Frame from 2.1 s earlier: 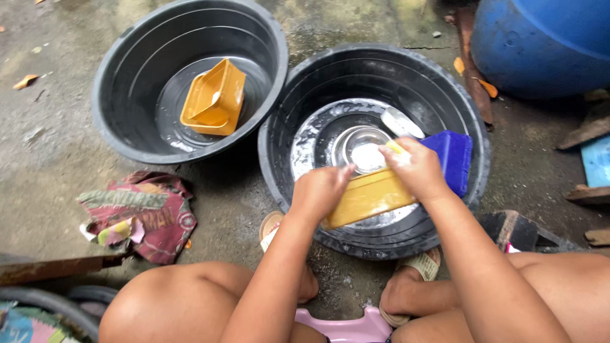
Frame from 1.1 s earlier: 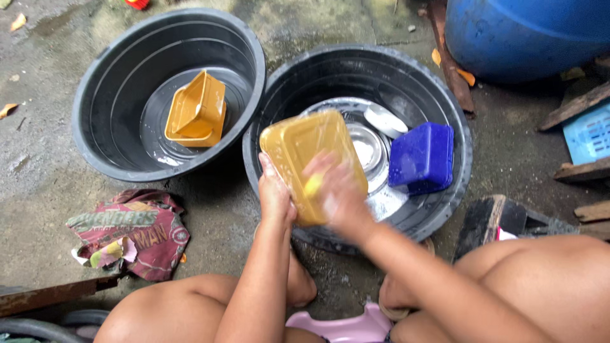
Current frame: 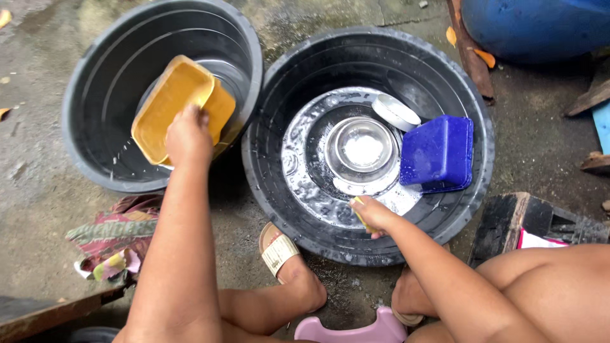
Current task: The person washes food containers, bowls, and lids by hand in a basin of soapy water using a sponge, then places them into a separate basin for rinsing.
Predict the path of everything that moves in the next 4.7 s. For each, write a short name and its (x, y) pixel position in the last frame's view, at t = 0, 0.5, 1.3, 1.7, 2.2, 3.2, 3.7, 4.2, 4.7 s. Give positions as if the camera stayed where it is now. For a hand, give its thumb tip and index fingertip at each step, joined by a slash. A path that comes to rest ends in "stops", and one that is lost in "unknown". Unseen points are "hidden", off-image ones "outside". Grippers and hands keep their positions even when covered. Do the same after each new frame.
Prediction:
yellow rectangular plastic container: (176, 110) (190, 134) stops
yellow sponge: (360, 212) (385, 158) (381, 165) (374, 205) (385, 162) (382, 147) (350, 174) (399, 141) (392, 141)
stainless steel bowl: (361, 150) (361, 150) (355, 138) (338, 121) (329, 150) (378, 212) (371, 222) (383, 200) (371, 202)
left hand: (205, 116)/(201, 112) (317, 148)/(316, 150) (321, 154)/(321, 161) (291, 134)/(301, 134) (272, 139)/(287, 143) (327, 157)/(342, 172) (331, 158)/(342, 178) (315, 156)/(331, 163) (311, 152)/(324, 177)
right hand: (351, 200)/(353, 204) (379, 163)/(396, 148) (371, 167)/(389, 154) (376, 207)/(387, 197) (388, 145)/(381, 148) (385, 157)/(384, 142) (348, 179)/(348, 176) (399, 141)/(395, 133) (383, 149)/(388, 135)

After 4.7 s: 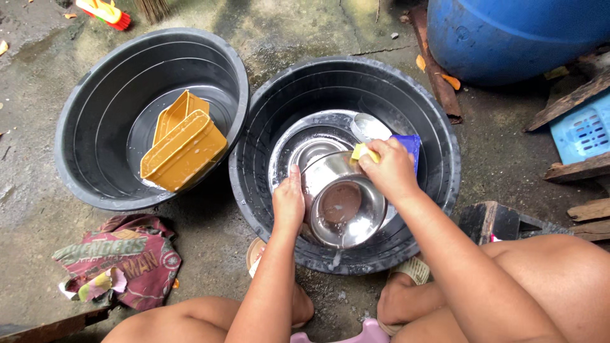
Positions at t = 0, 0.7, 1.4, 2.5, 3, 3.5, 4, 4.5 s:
yellow sponge: (363, 153) (334, 174) (366, 151) (331, 170) (326, 177) (346, 158) (364, 153) (334, 182)
stainless steel bowl: (341, 201) (336, 211) (334, 190) (334, 209) (341, 216) (339, 206) (338, 199) (343, 219)
left hand: (293, 165)/(306, 188) (291, 170)/(307, 194) (276, 174)/(298, 184) (311, 173)/(315, 178) (293, 173)/(312, 181) (283, 173)/(311, 188) (264, 173)/(297, 175) (315, 173)/(320, 188)
right hand: (355, 160)/(360, 148) (327, 180)/(328, 173) (364, 148)/(362, 145) (339, 172)/(342, 161) (327, 187)/(328, 177) (347, 166)/(349, 160) (365, 155)/(363, 149) (329, 188)/(328, 171)

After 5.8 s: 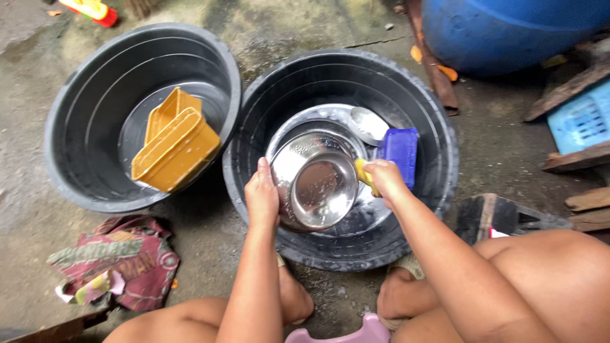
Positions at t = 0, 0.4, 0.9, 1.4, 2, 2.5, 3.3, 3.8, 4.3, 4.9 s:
yellow sponge: (364, 172) (357, 216) (344, 218) (310, 178) (377, 154) (346, 161) (320, 180) (323, 177) (339, 162) (359, 150)
stainless steel bowl: (314, 183) (311, 165) (297, 161) (322, 205) (345, 199) (340, 205) (335, 215) (331, 214) (332, 204) (334, 195)
left hand: (261, 162)/(280, 169) (255, 155)/(271, 156) (242, 161)/(254, 163) (294, 163)/(308, 176) (313, 170)/(318, 184) (309, 166)/(317, 184) (299, 167)/(312, 188) (298, 170)/(309, 187) (301, 175)/(304, 182) (288, 169)/(296, 181)
right hand: (364, 168)/(361, 169) (358, 218)/(364, 213) (345, 207)/(339, 209) (315, 174)/(319, 160) (368, 157)/(366, 153) (347, 169)/(356, 162) (322, 193)/(323, 179) (327, 183)/(327, 173) (336, 170)/(338, 162) (356, 154)/(360, 149)

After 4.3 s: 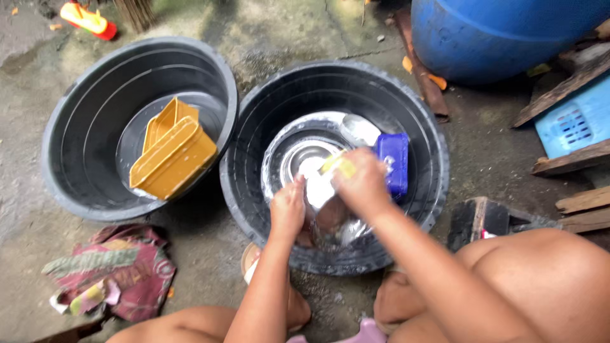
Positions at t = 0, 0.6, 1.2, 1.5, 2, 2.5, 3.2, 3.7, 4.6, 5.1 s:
yellow sponge: (339, 166) (359, 155) (351, 168) (368, 158) (360, 161) (374, 153) (380, 142) (332, 153) (327, 199) (375, 149)
stainless steel bowl: (333, 208) (334, 199) (338, 211) (328, 193) (338, 203) (336, 197) (332, 187) (320, 177) (315, 179) (338, 188)
left hand: (302, 179)/(304, 186) (289, 173)/(297, 186) (308, 179)/(313, 180) (277, 169)/(291, 180) (304, 175)/(307, 187) (289, 172)/(295, 187) (273, 171)/(283, 170) (275, 168)/(289, 175) (282, 162)/(288, 181) (268, 161)/(265, 142)
right hand: (336, 174)/(338, 166) (356, 159)/(360, 154) (351, 167)/(347, 158) (367, 155)/(366, 151) (356, 163)/(355, 167) (379, 140)/(376, 140) (382, 131)/(380, 126) (341, 169)/(339, 152) (324, 198)/(321, 196) (376, 154)/(356, 151)

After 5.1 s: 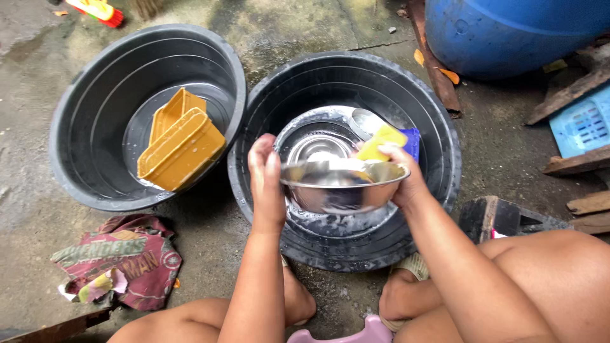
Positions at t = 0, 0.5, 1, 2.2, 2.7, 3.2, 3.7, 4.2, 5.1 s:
yellow sponge: (381, 144) (322, 176) (337, 185) (317, 184) (313, 223) (339, 189) (367, 208) (358, 222) (330, 150)
stainless steel bowl: (343, 184) (350, 191) (323, 161) (318, 184) (324, 178) (244, 100) (217, 124) (208, 146) (208, 146)
stainless steel bowl: (319, 151) (319, 151) (319, 151) (319, 151) (319, 151) (319, 151) (319, 151) (319, 151) (330, 91)
left hand: (272, 156)/(269, 136) (316, 168)/(317, 152) (293, 155)/(287, 137) (295, 162)/(294, 145) (312, 171)/(307, 151) (276, 123)/(263, 95) (237, 134)/(220, 114) (306, 175)/(283, 174) (307, 153)/(314, 158)
right hand: (382, 149)/(361, 146) (341, 186)/(327, 177) (332, 197)/(330, 190) (331, 192)/(326, 177) (325, 224)/(322, 225) (347, 186)/(346, 188) (373, 210)/(374, 210) (364, 222)/(364, 216) (338, 160)/(342, 147)

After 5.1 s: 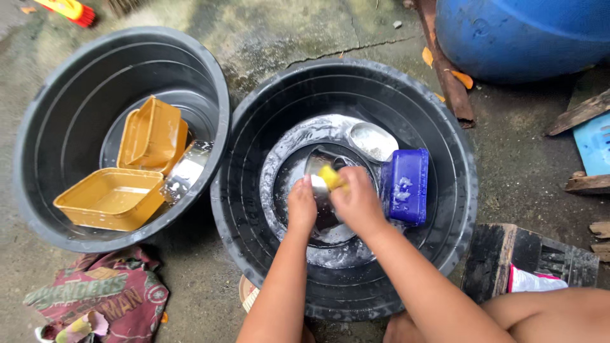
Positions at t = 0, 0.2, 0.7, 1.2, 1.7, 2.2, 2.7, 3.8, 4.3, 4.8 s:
yellow sponge: (331, 177) (322, 180) (371, 174) (347, 220) (349, 197) (374, 188) (380, 183) (342, 252) (373, 206) (398, 178)
stainless steel bowl: (324, 197) (324, 207) (353, 247) (296, 210) (351, 258) (351, 260) (342, 251) (337, 246) (305, 228) (346, 242)
left hand: (304, 177)/(313, 181) (308, 185)/(316, 184) (325, 208)/(327, 214) (228, 204)/(250, 186) (320, 213)/(331, 218) (319, 220)/(323, 227) (300, 212)/(314, 212) (303, 213)/(315, 224) (245, 214)/(265, 212) (288, 220)/(294, 211)
right hand: (339, 189)/(344, 174) (331, 202)/(329, 187) (381, 182)/(382, 172) (348, 238)/(351, 230) (355, 212)/(352, 199) (377, 193)/(377, 183) (380, 204)/(384, 191) (337, 239)/(333, 228) (380, 206)/(374, 196) (397, 193)/(395, 167)

